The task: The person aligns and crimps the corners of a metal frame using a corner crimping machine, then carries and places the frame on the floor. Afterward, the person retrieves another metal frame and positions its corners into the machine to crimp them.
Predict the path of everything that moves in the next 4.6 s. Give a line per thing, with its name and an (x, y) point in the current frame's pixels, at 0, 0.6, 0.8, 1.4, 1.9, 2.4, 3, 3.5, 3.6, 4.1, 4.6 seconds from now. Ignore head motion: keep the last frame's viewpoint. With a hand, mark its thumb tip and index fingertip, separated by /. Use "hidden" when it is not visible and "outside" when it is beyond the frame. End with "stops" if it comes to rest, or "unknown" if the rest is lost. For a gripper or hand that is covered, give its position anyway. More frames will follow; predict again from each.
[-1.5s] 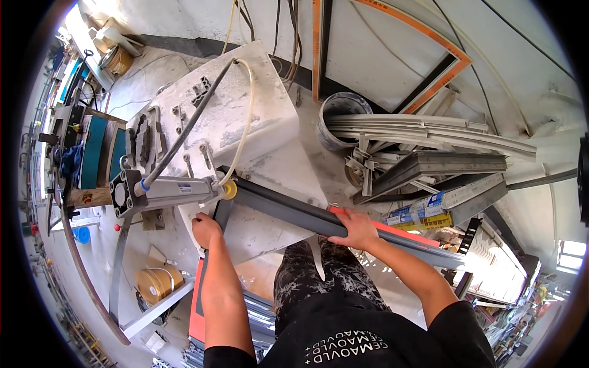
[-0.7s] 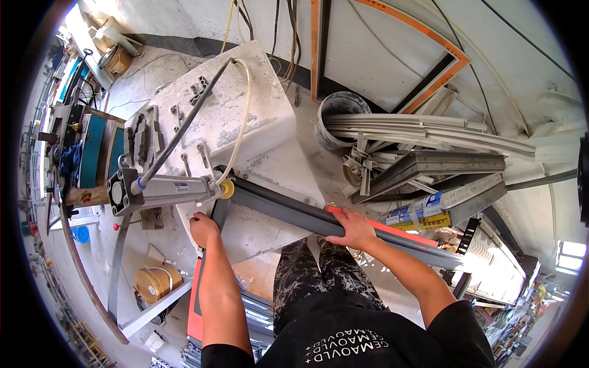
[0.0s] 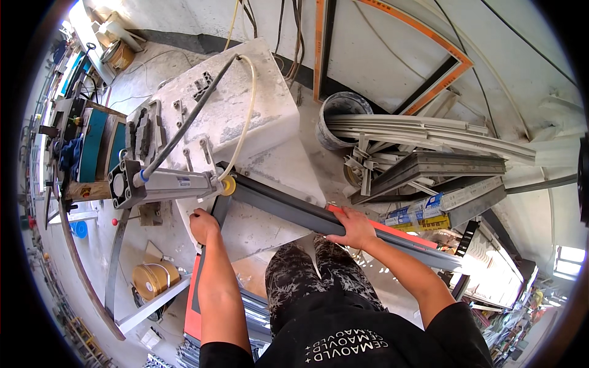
dark gray rectangular metal frame: (293, 210) (293, 210) (293, 210) (294, 210) (293, 211) (292, 210) (292, 209) (296, 205) (292, 205) (295, 194) (299, 193)
left hand: (196, 209)/(199, 215) (195, 209)/(199, 215) (195, 209)/(199, 215) (195, 209)/(199, 216) (195, 209)/(199, 216) (195, 209)/(199, 215) (198, 208)/(204, 215) (192, 256)/(189, 253) (204, 298)/(194, 296) (291, 339)/(302, 332) (298, 339)/(299, 337)
right hand: (327, 238)/(337, 212) (328, 238)/(337, 212) (328, 238)/(337, 212) (328, 238)/(337, 212) (328, 239)/(337, 212) (328, 238)/(337, 212) (331, 239)/(339, 212) (331, 236)/(337, 208) (332, 236)/(336, 208) (336, 231)/(338, 205) (382, 248)/(385, 235)

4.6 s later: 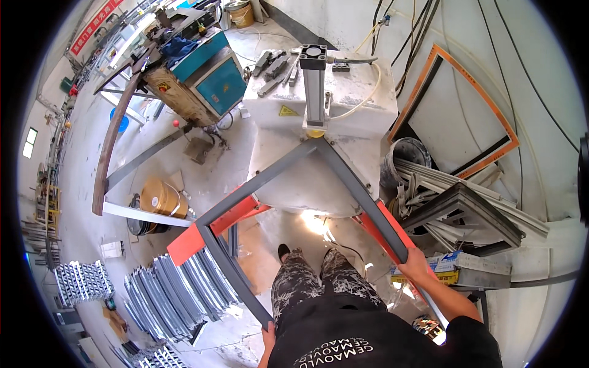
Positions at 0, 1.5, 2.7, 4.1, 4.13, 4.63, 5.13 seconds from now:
dark gray rectangular metal frame: (354, 187) (342, 172) (348, 184) (353, 195) stops
left hand: (269, 322)/(268, 322) (220, 231)/(221, 211) (291, 167)/(285, 155) stops
right hand: (399, 263)/(406, 254) (287, 333)/(300, 338) (367, 234)/(385, 217) (362, 222)/(375, 216) stops

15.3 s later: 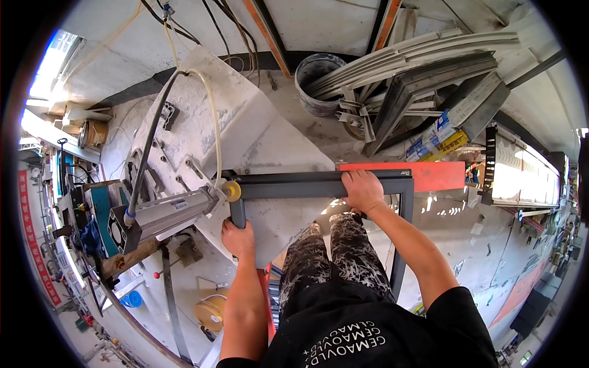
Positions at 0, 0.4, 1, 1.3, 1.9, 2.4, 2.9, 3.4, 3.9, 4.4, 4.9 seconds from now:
dark gray rectangular metal frame: (312, 185) (311, 187) (312, 187) (312, 187) (313, 183) (339, 178) (363, 171) (350, 161) (367, 163) (390, 253) (453, 274)
left hand: (243, 222)/(232, 221) (242, 224)/(231, 222) (244, 224)/(231, 222) (246, 225)/(232, 221) (248, 220)/(233, 219) (244, 217)/(232, 220) (242, 219)/(226, 214) (251, 271)/(234, 267) (254, 277)/(241, 272) (266, 262)/(261, 259) (383, 246)/(373, 242)
right hand: (346, 194)/(347, 179) (347, 195)/(347, 180) (347, 195)/(348, 181) (348, 194)/(349, 181) (349, 193)/(349, 177) (413, 276)/(414, 277) (390, 300)/(384, 302) (381, 307)/(375, 312) (384, 309)/(377, 313) (403, 314)/(394, 316) (455, 317)/(445, 316)

